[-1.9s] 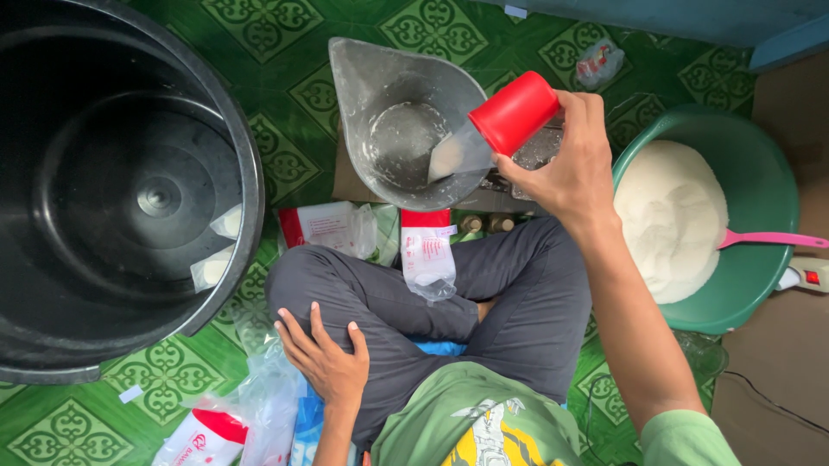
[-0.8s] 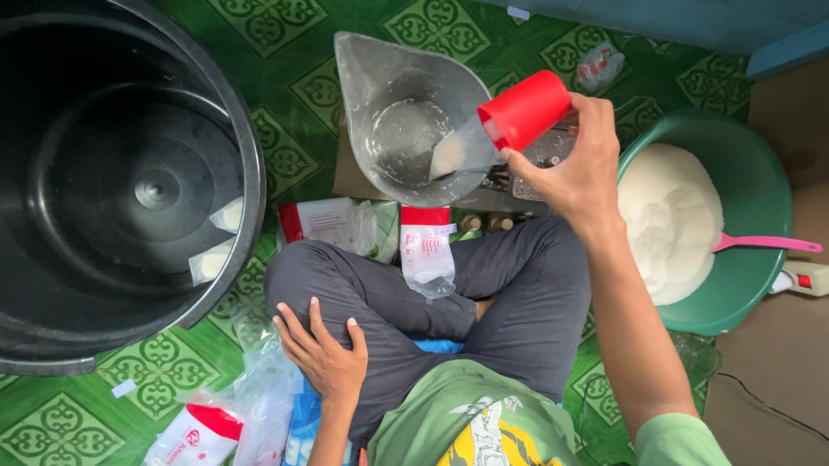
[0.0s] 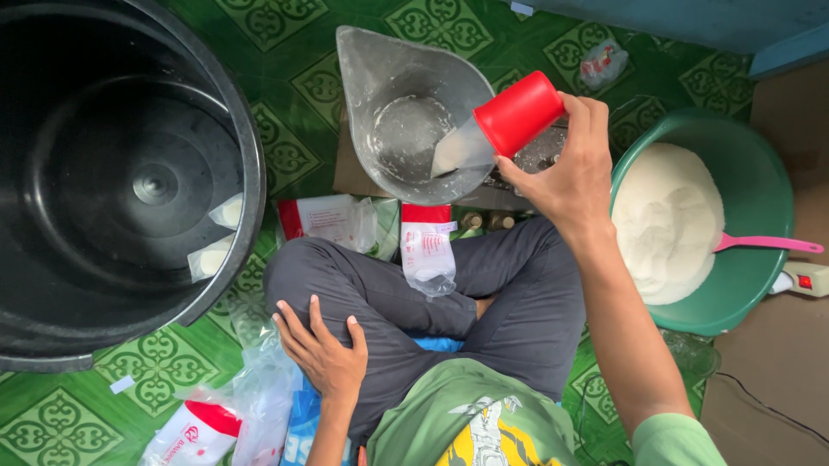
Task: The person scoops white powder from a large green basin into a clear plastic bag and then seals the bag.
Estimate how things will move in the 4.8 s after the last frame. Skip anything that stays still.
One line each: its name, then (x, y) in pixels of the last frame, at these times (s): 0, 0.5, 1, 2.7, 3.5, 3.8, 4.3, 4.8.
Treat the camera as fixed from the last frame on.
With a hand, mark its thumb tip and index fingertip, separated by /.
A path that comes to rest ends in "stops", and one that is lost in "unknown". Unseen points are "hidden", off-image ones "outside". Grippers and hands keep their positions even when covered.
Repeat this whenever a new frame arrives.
red plastic cup: (519, 113) (530, 112) (573, 147) (668, 235) (660, 245) stops
small clear plastic bag of white powder: (460, 150) (460, 150) (460, 150) (460, 150) (460, 150) (455, 150) (475, 233) (450, 341)
right hand: (505, 157)/(557, 95) (525, 146)/(571, 102) (605, 174)/(625, 146) (701, 264)/(704, 261) (515, 169)/(536, 140) (500, 167)/(499, 159) (519, 270)/(520, 295) (514, 425)/(523, 433)

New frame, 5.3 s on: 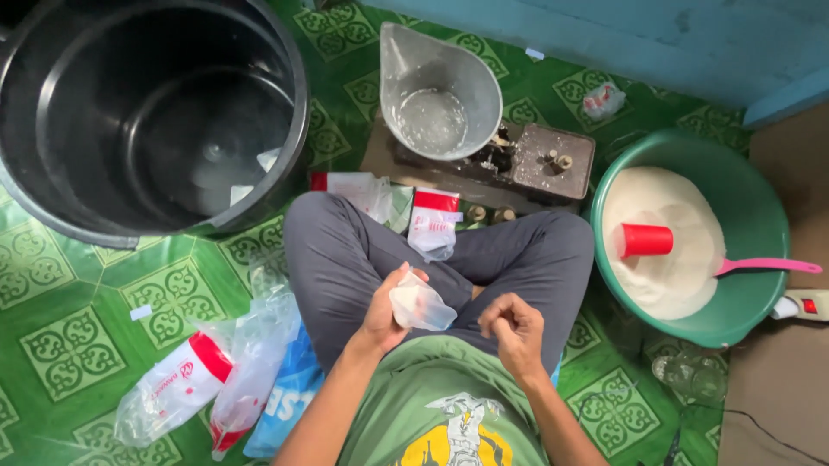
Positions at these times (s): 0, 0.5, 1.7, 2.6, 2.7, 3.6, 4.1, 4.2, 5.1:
small clear plastic bag of white powder: (418, 304) (407, 352) (383, 439) (388, 324) (395, 309) (445, 177) (455, 125) (458, 113) (484, 118)
left hand: (404, 264)/(425, 278) (401, 319)/(418, 332) (387, 408)/(407, 422) (364, 298)/(386, 303) (363, 285)/(384, 284) (400, 129)/(423, 137) (413, 61)/(426, 81) (421, 52)/(424, 70) (478, 93)/(479, 68)
right hand: (490, 312)/(489, 324) (510, 336)/(488, 338) (503, 252)/(531, 261) (425, 325)/(429, 296) (424, 344)/(418, 311) (472, 139)/(480, 92) (472, 51)/(465, 56) (469, 48)/(467, 54) (503, 87)/(502, 91)

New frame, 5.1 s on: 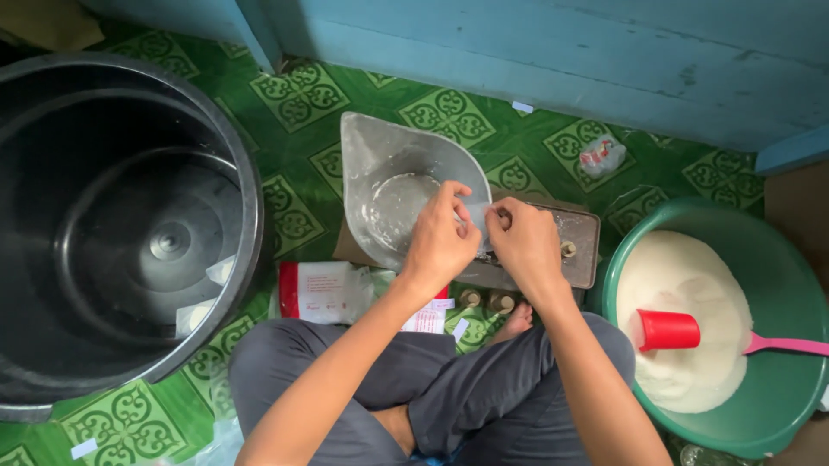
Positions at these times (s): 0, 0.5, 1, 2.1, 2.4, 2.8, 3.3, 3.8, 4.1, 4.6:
red plastic cup: (667, 330) (667, 330) (667, 330) (696, 337) (711, 353) (730, 363) (728, 363) (752, 312) (686, 245) (546, 202)
left hand: (466, 227)/(466, 196) (475, 223)/(463, 191) (493, 320)/(490, 307) (539, 454)/(510, 390) (540, 453)/(513, 390) (541, 451)/(517, 389) (548, 443)/(525, 383) (480, 389)/(471, 361) (472, 386)/(464, 365) (461, 385)/(452, 362)
right hand: (497, 217)/(495, 216) (486, 215)/(491, 197) (525, 223)/(531, 216) (702, 343)/(770, 334) (737, 361)/(774, 353) (769, 379)/(807, 359) (778, 378)/(797, 359) (816, 327)/(825, 301) (742, 261)/(750, 224) (539, 224)/(569, 169)

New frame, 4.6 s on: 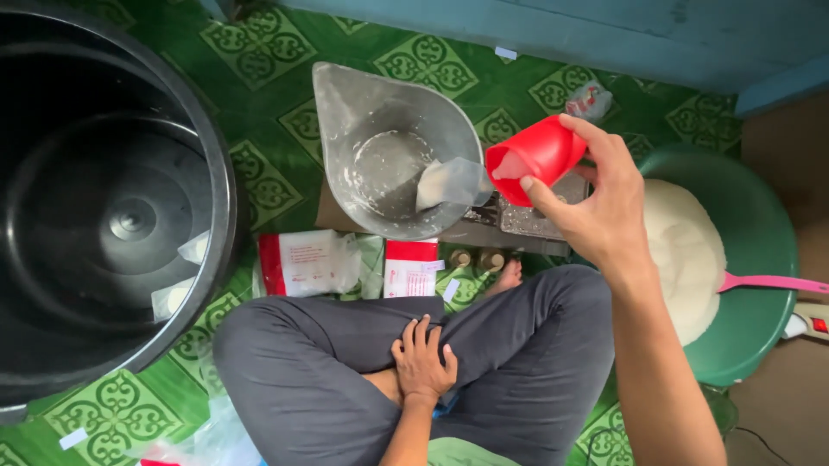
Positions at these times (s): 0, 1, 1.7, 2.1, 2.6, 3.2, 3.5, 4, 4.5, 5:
red plastic cup: (535, 158) (481, 144) (483, 145) (478, 144) (484, 144) (486, 141) (485, 138) (484, 134) (476, 134) (471, 134)
right hand: (533, 186)/(566, 121) (493, 185)/(520, 115) (494, 185)/(523, 117) (489, 185)/(518, 116) (494, 183)/(524, 115) (495, 185)/(529, 116) (493, 181)/(526, 113) (491, 180)/(527, 111) (486, 181)/(518, 112) (484, 181)/(518, 111)

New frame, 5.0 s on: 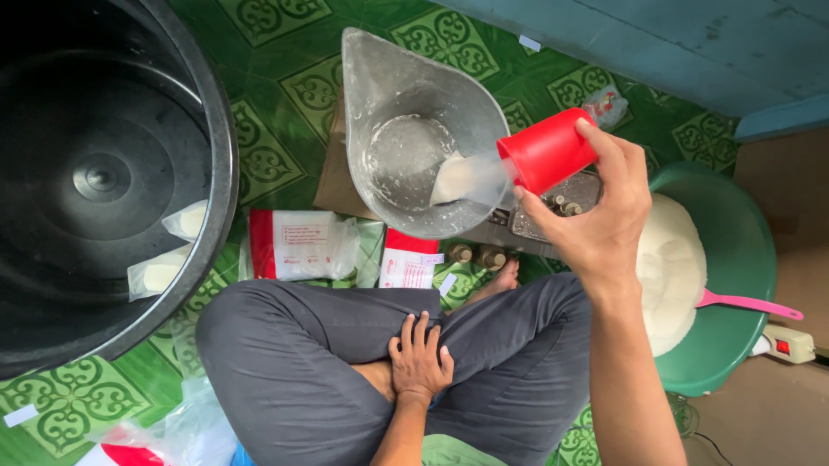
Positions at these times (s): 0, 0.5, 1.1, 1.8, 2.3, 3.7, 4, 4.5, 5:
red plastic cup: (548, 150) (552, 154) (546, 154) (633, 192) (732, 314) (696, 361) (702, 359) (700, 356) (700, 349)
left hand: (444, 350)/(435, 326) (444, 350)/(435, 326) (443, 349)/(434, 326) (440, 353)/(434, 328) (443, 362)/(439, 337) (443, 373)/(436, 348) stops
right hand: (526, 193)/(584, 124) (529, 196)/(587, 127) (518, 197)/(578, 129) (642, 220)/(681, 173) (710, 322)/(767, 317) (676, 368)/(716, 373) (682, 353)/(716, 373) (688, 366)/(714, 369) (696, 364)/(715, 362)

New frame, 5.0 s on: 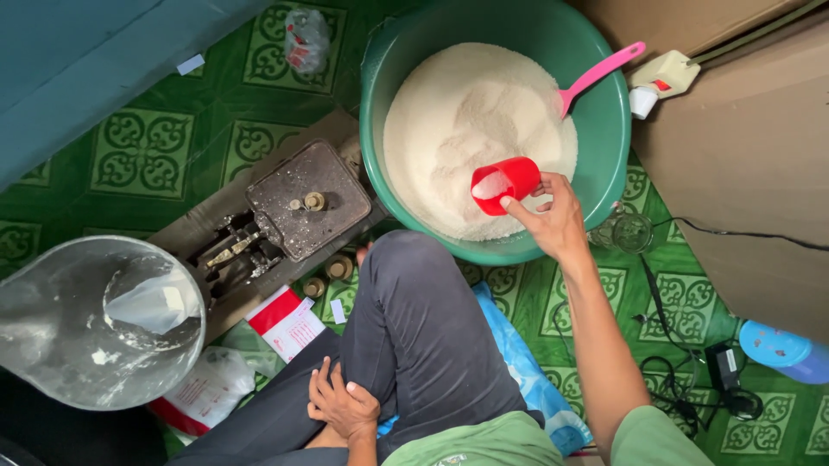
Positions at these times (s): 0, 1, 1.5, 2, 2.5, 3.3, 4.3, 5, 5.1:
red plastic cup: (505, 184) (239, 184) (81, 274) (49, 308) (45, 318) (45, 314) (79, 285) (36, 314) (36, 315)
left hand: (353, 383)/(341, 367) (355, 368)/(337, 353) stops
right hand: (506, 205)/(533, 177) (262, 212)/(267, 153) (109, 308)/(88, 230) (89, 338)/(41, 279) (87, 345)/(32, 290) (86, 342)/(37, 288) (110, 319)/(86, 252) (89, 344)/(17, 292) (90, 343)/(15, 293)

